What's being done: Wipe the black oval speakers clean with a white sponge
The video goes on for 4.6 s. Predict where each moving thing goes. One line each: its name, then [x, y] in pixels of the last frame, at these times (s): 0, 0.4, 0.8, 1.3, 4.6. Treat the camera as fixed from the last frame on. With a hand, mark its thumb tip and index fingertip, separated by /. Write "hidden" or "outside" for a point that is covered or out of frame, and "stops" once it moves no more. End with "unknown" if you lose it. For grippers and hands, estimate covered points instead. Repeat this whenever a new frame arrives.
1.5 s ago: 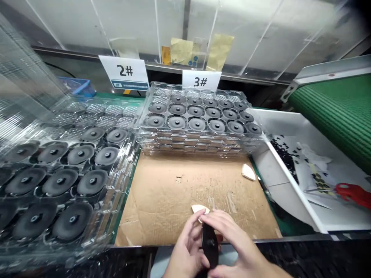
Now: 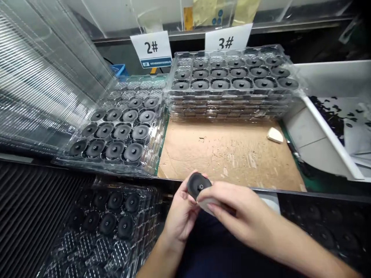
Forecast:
black oval speaker: [200, 187] [212, 182] [230, 186] [237, 182] [216, 164]
white wedge sponge: [208, 205] [221, 178] [249, 168] [246, 149] [231, 146]
left hand: [203, 190]/[202, 172] [223, 185]/[214, 166] [245, 189]/[232, 166] [252, 179]/[246, 163] [221, 161]/[215, 149]
right hand: [200, 193]/[188, 195] [222, 182]/[210, 180] [255, 176]/[237, 174] [258, 155]/[243, 150] [236, 147]/[224, 146]

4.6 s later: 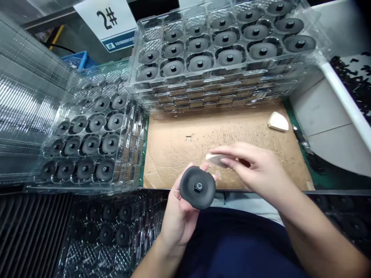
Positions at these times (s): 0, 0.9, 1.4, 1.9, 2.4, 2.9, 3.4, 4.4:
black oval speaker: [198, 188] hidden hidden hidden [48, 254] hidden [142, 244] [152, 240]
white wedge sponge: [217, 160] [194, 212] [213, 157] [166, 193] [202, 172] stops
left hand: [192, 206]/[196, 167] [181, 215]/[192, 171] [158, 226]/[187, 183] unknown
right hand: [222, 164]/[207, 162] [205, 209]/[185, 202] [210, 159]/[200, 156] [172, 201]/[158, 200] [198, 170]/[191, 166] [215, 198]/[207, 187] [195, 196]/[194, 198] [196, 146]/[198, 146]

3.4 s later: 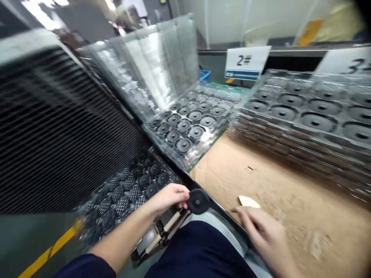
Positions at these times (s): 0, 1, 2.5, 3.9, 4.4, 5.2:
black oval speaker: [198, 202] [183, 204] hidden [143, 201] stops
black oval speaker: hidden hidden hidden [247, 224] [226, 190] [247, 210]
white wedge sponge: [249, 202] [249, 202] [249, 202] [249, 202] [242, 204] [248, 214]
left hand: [189, 191]/[188, 200] [180, 198]/[188, 195] [268, 184]/[273, 185] [239, 203]/[262, 224] [221, 187]/[224, 180] [244, 217]/[248, 195]
right hand: [243, 212]/[236, 214] [253, 179]/[253, 180] unknown

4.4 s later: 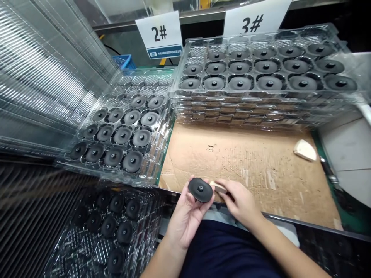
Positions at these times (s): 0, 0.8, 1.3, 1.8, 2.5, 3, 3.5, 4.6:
black oval speaker: [201, 189] [226, 210] [249, 225] [238, 213] [226, 201] [223, 205] hidden [248, 228]
white wedge sponge: [219, 187] [224, 218] [237, 199] [239, 193] [238, 187] [216, 184] [232, 212] [242, 216]
left hand: [193, 193]/[195, 177] [228, 230]/[221, 187] [250, 236]/[241, 192] unknown
right hand: [223, 190]/[215, 183] [235, 227]/[216, 213] [279, 231]/[248, 216] [256, 214]/[225, 211] [240, 188]/[230, 182] [240, 206]/[220, 192] [281, 224]/[244, 224] [281, 224]/[243, 228]

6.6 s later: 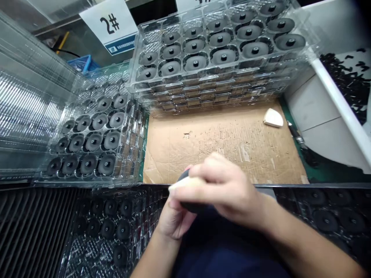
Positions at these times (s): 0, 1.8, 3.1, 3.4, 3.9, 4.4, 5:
black oval speaker: [192, 193] [188, 187] hidden hidden [191, 194] [194, 183] [188, 172]
white wedge sponge: [180, 186] [196, 164] [180, 201] [187, 191] [213, 176] [194, 179] [218, 175]
left hand: [182, 192]/[193, 172] [182, 198]/[189, 165] unknown
right hand: [195, 184]/[177, 191] [206, 165]/[189, 167] [196, 207]/[175, 211] [199, 198]/[179, 202] [218, 177]/[209, 174] [217, 184]/[197, 181] [221, 172]/[215, 169]

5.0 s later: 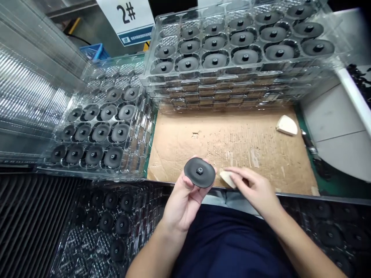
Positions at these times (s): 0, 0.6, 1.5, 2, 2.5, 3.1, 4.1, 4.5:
black oval speaker: [200, 172] [206, 187] [208, 188] [214, 209] [213, 195] [206, 190] [222, 214] [209, 188]
white wedge sponge: [228, 178] [208, 205] [209, 205] [226, 169] [211, 197] [243, 203] [256, 240] [213, 210]
left hand: [191, 176]/[198, 160] [214, 196]/[205, 165] [215, 197]/[209, 170] [208, 227]/[216, 181] [224, 215]/[198, 175] [215, 214]/[193, 173] [208, 220]/[226, 187] [217, 205]/[211, 169]
right hand: [231, 175]/[224, 171] [219, 201]/[201, 190] [223, 202]/[204, 196] [235, 178]/[218, 173] [235, 193]/[218, 180] [242, 197]/[230, 190] [268, 230]/[248, 233] [222, 209]/[203, 199]

